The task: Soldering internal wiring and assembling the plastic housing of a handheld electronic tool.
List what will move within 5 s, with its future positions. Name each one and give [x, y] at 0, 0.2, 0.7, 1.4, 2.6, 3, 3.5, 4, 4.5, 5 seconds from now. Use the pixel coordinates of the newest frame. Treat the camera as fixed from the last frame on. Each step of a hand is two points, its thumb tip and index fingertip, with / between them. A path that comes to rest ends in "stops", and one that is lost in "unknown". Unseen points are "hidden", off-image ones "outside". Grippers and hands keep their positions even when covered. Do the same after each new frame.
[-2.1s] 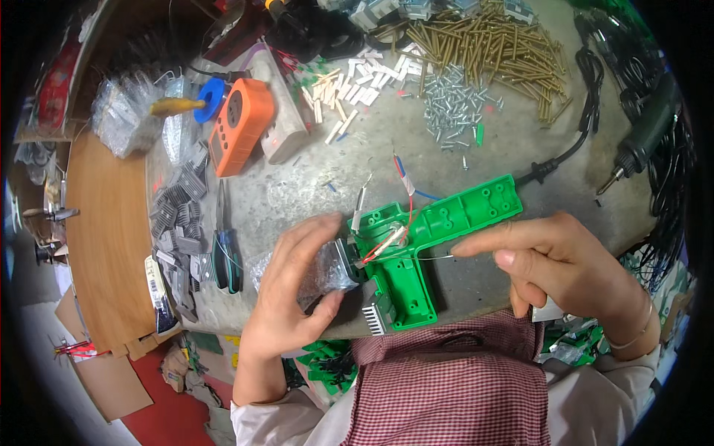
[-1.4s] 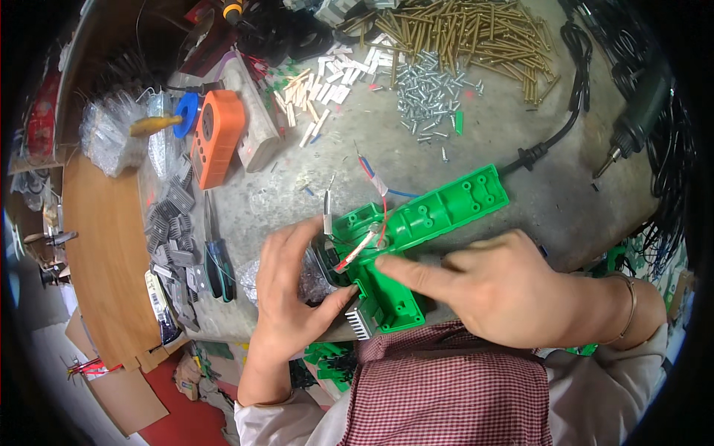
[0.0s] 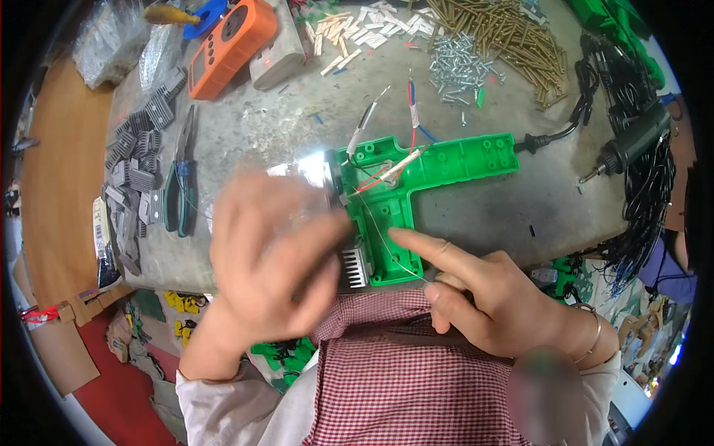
metal thermostat switch: [458, 317] [457, 309] [472, 285] [398, 214] [388, 221] [395, 226] [401, 232] [400, 237] [404, 231] [406, 224]
left hand: [326, 261]/[335, 215] [392, 283]/[397, 254] [391, 271]/[389, 256] [379, 263]/[360, 243] [368, 263]/[373, 237] [382, 265]/[374, 250] [394, 270]/[388, 261] [396, 279]/[388, 272] [390, 271]/[389, 250] [397, 285]/[398, 257]
right hand: [433, 296]/[402, 233] [435, 310]/[409, 213] [458, 315]/[467, 251] [418, 249]/[402, 217] [418, 243]/[402, 227] [434, 205]/[416, 163] [426, 198]/[415, 194] [435, 217]/[403, 204] [433, 193]/[385, 189] outside

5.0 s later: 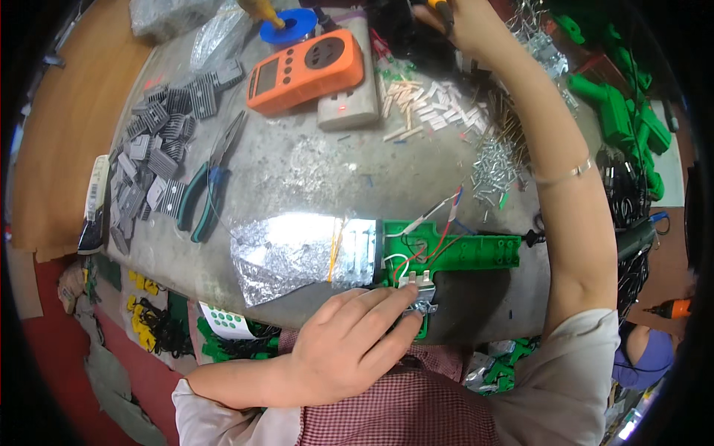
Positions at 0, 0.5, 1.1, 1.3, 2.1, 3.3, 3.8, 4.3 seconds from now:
black and orange soldering iron: [442, 11] [624, 181] [512, 220] [505, 218] [505, 221] [500, 221] [500, 221] [518, 222]
thin solder wire: hidden hidden [257, 182] [258, 190] [266, 177] [280, 163] [271, 176] [272, 173]
left hand: [395, 338]/[409, 319] [264, 240]/[265, 228] [355, 273]/[381, 256] [351, 274]/[377, 258] [370, 287]/[378, 267] [403, 253]/[401, 233] [397, 257]/[398, 226] [397, 256]/[398, 227]
right hand: [412, 7]/outside [639, 166]/[635, 145] [551, 188]/[525, 198] [541, 185]/[516, 200] [541, 188]/[515, 201] [537, 189]/[511, 202] [537, 189]/[511, 203] [557, 189]/[530, 202]

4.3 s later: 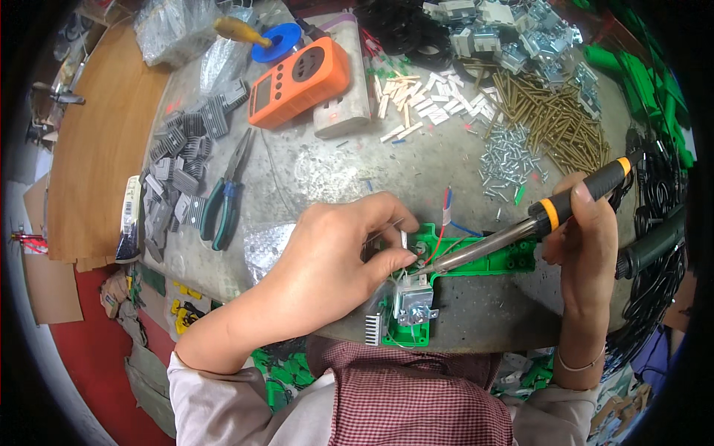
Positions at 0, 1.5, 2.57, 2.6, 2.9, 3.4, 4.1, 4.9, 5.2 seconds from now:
black and orange soldering iron: [540, 219] [530, 227] [529, 226] [530, 226] [528, 226] [528, 227] [527, 233] [528, 232] [546, 227]
left hand: [404, 259]/[405, 228] [405, 261]/[408, 232] [380, 278]/[403, 247] [381, 279]/[404, 247] [384, 280]/[408, 247] [388, 262]/[405, 244] [404, 258]/[411, 240] [409, 258]/[412, 245] [410, 261]/[413, 247]
right hand: [582, 178]/[554, 195] [570, 191]/[545, 206] [569, 189]/[543, 207] [569, 189]/[543, 207] [568, 190]/[542, 207] [568, 191]/[541, 205] [570, 201]/[547, 207] [568, 201]/[547, 204] [585, 194]/[565, 200]

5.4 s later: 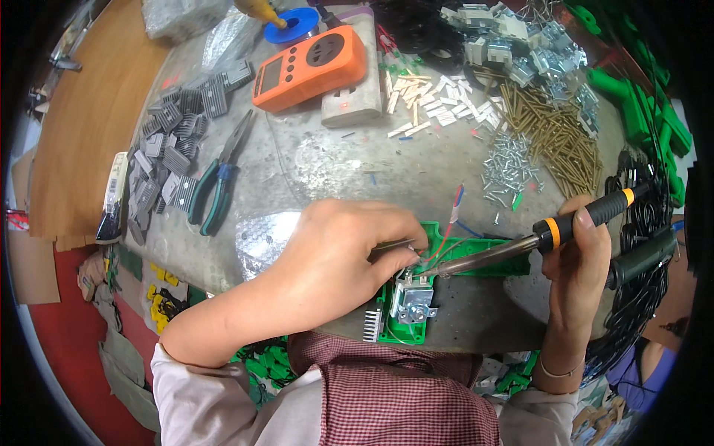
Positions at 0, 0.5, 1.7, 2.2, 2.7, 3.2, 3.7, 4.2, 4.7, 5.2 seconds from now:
black and orange soldering iron: [544, 234] [550, 235] [549, 241] [549, 247] [552, 250] [556, 256] [560, 257] [563, 254] [557, 235] [553, 228]
thin solder wire: [281, 165] [282, 162] [284, 163] [284, 164] [282, 162] [282, 162] [286, 161] [291, 162] [285, 201] [291, 197]
left hand: [410, 260]/[415, 243] [410, 260]/[415, 243] [406, 261]/[413, 244] [406, 264]/[411, 247] [405, 265]/[409, 251] [406, 272]/[415, 254] [404, 275]/[414, 255] [407, 291]/[416, 253] [390, 354]/[396, 336] [385, 354]/[386, 345]
right hand: [584, 206]/[563, 210] [591, 207]/[568, 211] [590, 211]/[568, 217] [591, 211]/[568, 219] [598, 213]/[569, 220] [597, 219]/[572, 227] [601, 228]/[577, 226] [603, 224]/[577, 217] [600, 203]/[575, 204] [593, 202]/[570, 203]

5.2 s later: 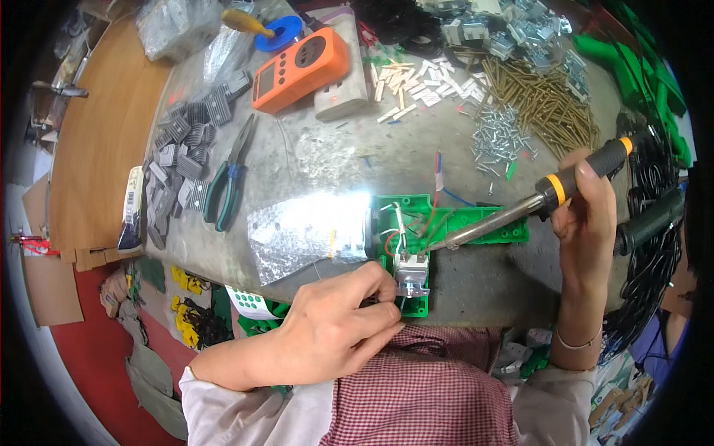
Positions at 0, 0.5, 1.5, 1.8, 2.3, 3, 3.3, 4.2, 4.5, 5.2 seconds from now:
black and orange soldering iron: [548, 192] [545, 192] [524, 188] [524, 189] [523, 191] [528, 192] [526, 193] [529, 194] [547, 188] [556, 187]
thin solder wire: [293, 187] [284, 182] [301, 159] [298, 157] [295, 155] hidden hidden hidden hidden hidden
left hand: [393, 331]/[392, 320] [357, 308]/[357, 282] [393, 245]/[413, 235] [393, 245]/[400, 238] [405, 243]/[412, 234] [349, 193]/[354, 180] [384, 148]/[400, 138] [423, 236]/[435, 217] [420, 232]/[432, 213] [416, 235]/[433, 213]
right hand: [584, 160]/[562, 165] [583, 157]/[560, 162] [554, 149]/[530, 175] [554, 150]/[529, 178] [554, 150]/[534, 178] [557, 155]/[540, 189] [551, 159]/[538, 192] [558, 163]/[543, 173] [577, 159]/[560, 164] [587, 159]/[570, 160]

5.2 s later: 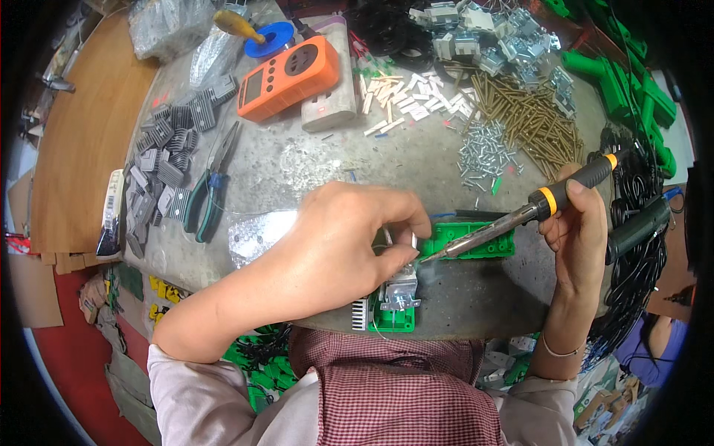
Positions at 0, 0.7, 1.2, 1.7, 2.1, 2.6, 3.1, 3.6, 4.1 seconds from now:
metal thermostat switch: [400, 291] [400, 291] [400, 291] [394, 294] [396, 298] [394, 298] [392, 298] [388, 303] [388, 306]
black and orange soldering iron: [541, 204] outside outside outside outside outside hidden hidden hidden
left hand: [401, 252]/[418, 230] [410, 255]/[422, 234] [401, 253]/[414, 235] [396, 256]/[414, 234] [399, 263]/[419, 238] [399, 265]/[420, 241] [402, 260]/[419, 243] [385, 275]/[399, 268] [385, 284]/[399, 277]
right hand: [573, 177]/[555, 177] outside [504, 101]/[497, 53] [397, 324]/[418, 278] [396, 323]/[413, 282] [394, 321]/[410, 282] [395, 320]/[405, 286] [393, 325]/[403, 294] [390, 325]/[410, 291]

